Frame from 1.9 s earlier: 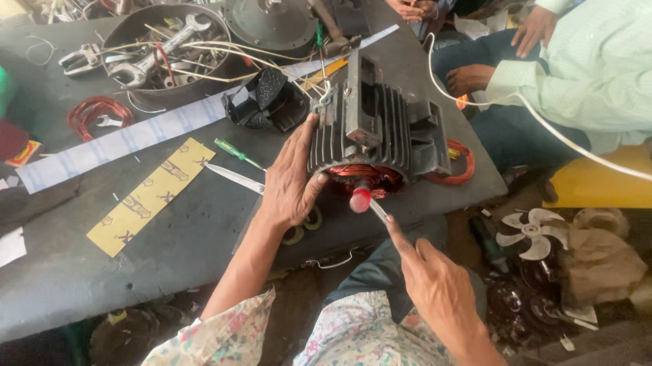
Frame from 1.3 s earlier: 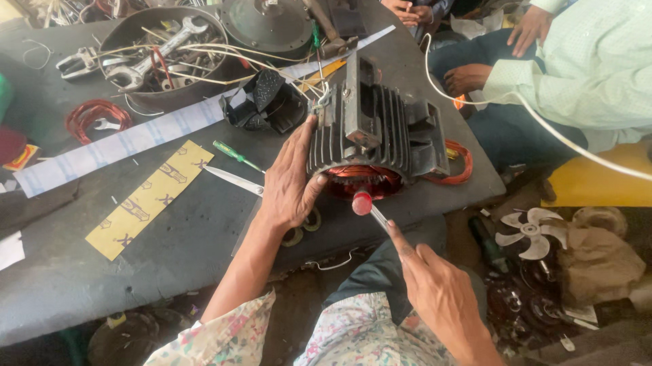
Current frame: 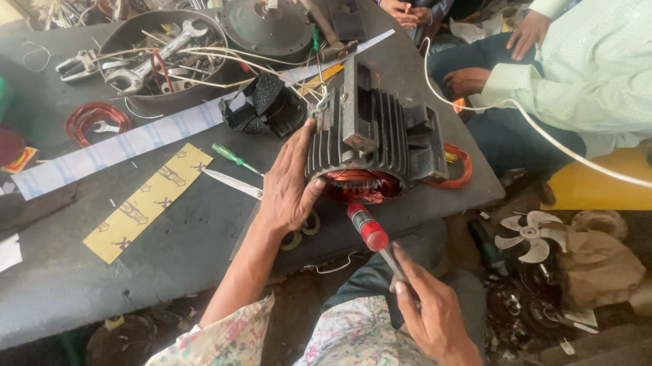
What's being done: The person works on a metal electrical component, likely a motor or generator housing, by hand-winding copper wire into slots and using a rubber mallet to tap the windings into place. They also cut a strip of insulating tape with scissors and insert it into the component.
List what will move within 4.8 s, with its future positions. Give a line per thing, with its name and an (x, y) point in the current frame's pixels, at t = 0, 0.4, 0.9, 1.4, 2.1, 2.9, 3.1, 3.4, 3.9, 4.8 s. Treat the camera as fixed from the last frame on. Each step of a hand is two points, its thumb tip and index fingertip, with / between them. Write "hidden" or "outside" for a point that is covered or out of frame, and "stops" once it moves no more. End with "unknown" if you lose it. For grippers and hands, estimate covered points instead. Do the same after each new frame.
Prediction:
finned metal motor housing: (367, 135) (370, 136) (371, 135) (366, 134) (366, 134) (364, 133) (365, 134) (365, 136) (351, 133) (329, 141)
red-headed mallet: (391, 260) (379, 217) (378, 224) (368, 224) (368, 239) (375, 232) (370, 235) (391, 265) (486, 204) (407, 100)
left hand: (327, 178)/(304, 120) (329, 179)/(307, 121) (329, 178)/(307, 121) (324, 177)/(305, 119) (324, 177)/(304, 120) (325, 176)/(304, 120) (325, 178)/(304, 121) (333, 183)/(305, 119) (318, 160)/(290, 118) (296, 132)/(304, 113)
right hand: (398, 282)/(398, 244) (396, 257)/(387, 219) (397, 263)/(389, 223) (377, 256)/(379, 219) (380, 269)/(373, 234) (389, 271)/(384, 234) (382, 268)/(376, 233) (407, 291)/(403, 257) (482, 238)/(496, 189) (391, 133)/(370, 108)

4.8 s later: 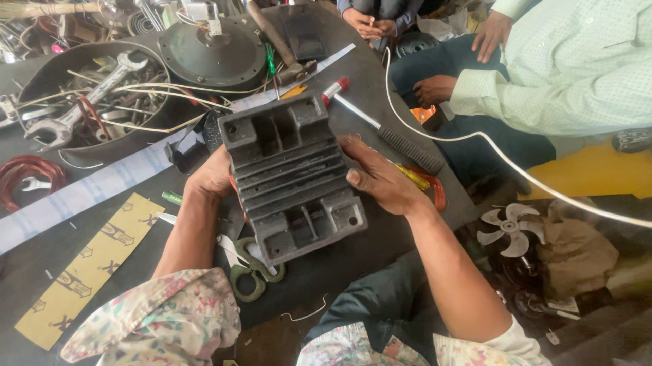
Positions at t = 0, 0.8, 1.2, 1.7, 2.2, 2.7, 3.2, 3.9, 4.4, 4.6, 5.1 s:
finned metal motor housing: (291, 177) (277, 206) (272, 217) (266, 222) (268, 209) (276, 198) (273, 201) (268, 207) (267, 208) (271, 206) (270, 201)
yellow-handled screwdriver: (411, 176) (411, 176) (386, 158) (354, 139) stops
left hand: (258, 167)/(266, 141) (259, 170)/(288, 119) (260, 170)/(290, 126) (273, 148)/(288, 130) (283, 139)/(301, 125) (306, 138)/(324, 125) (299, 142)/(320, 119) (282, 146)/(315, 124) (286, 145)/(316, 124) stops
right hand: (349, 176)/(329, 142) (361, 201)/(356, 179) (390, 168)/(389, 150) (367, 171)/(362, 150) (342, 185)/(338, 142) (348, 198)/(353, 178) (321, 215)/(320, 212) (331, 225)/(324, 220) (325, 230)/(322, 222) (341, 225)/(340, 217) (321, 228)/(320, 220)

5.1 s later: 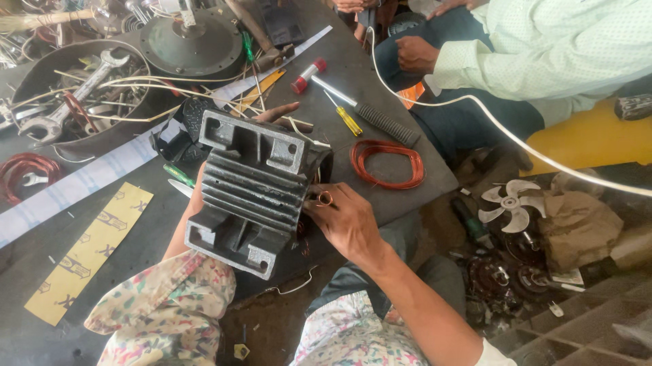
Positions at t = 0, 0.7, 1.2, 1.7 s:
left hand: (261, 129)/(300, 103) (276, 126)/(299, 105) (282, 131)/(299, 104) (282, 141)/(300, 106)
right hand: (309, 212)/(308, 205) (313, 198)/(312, 189) (315, 255)/(323, 225) (336, 230)/(330, 220)

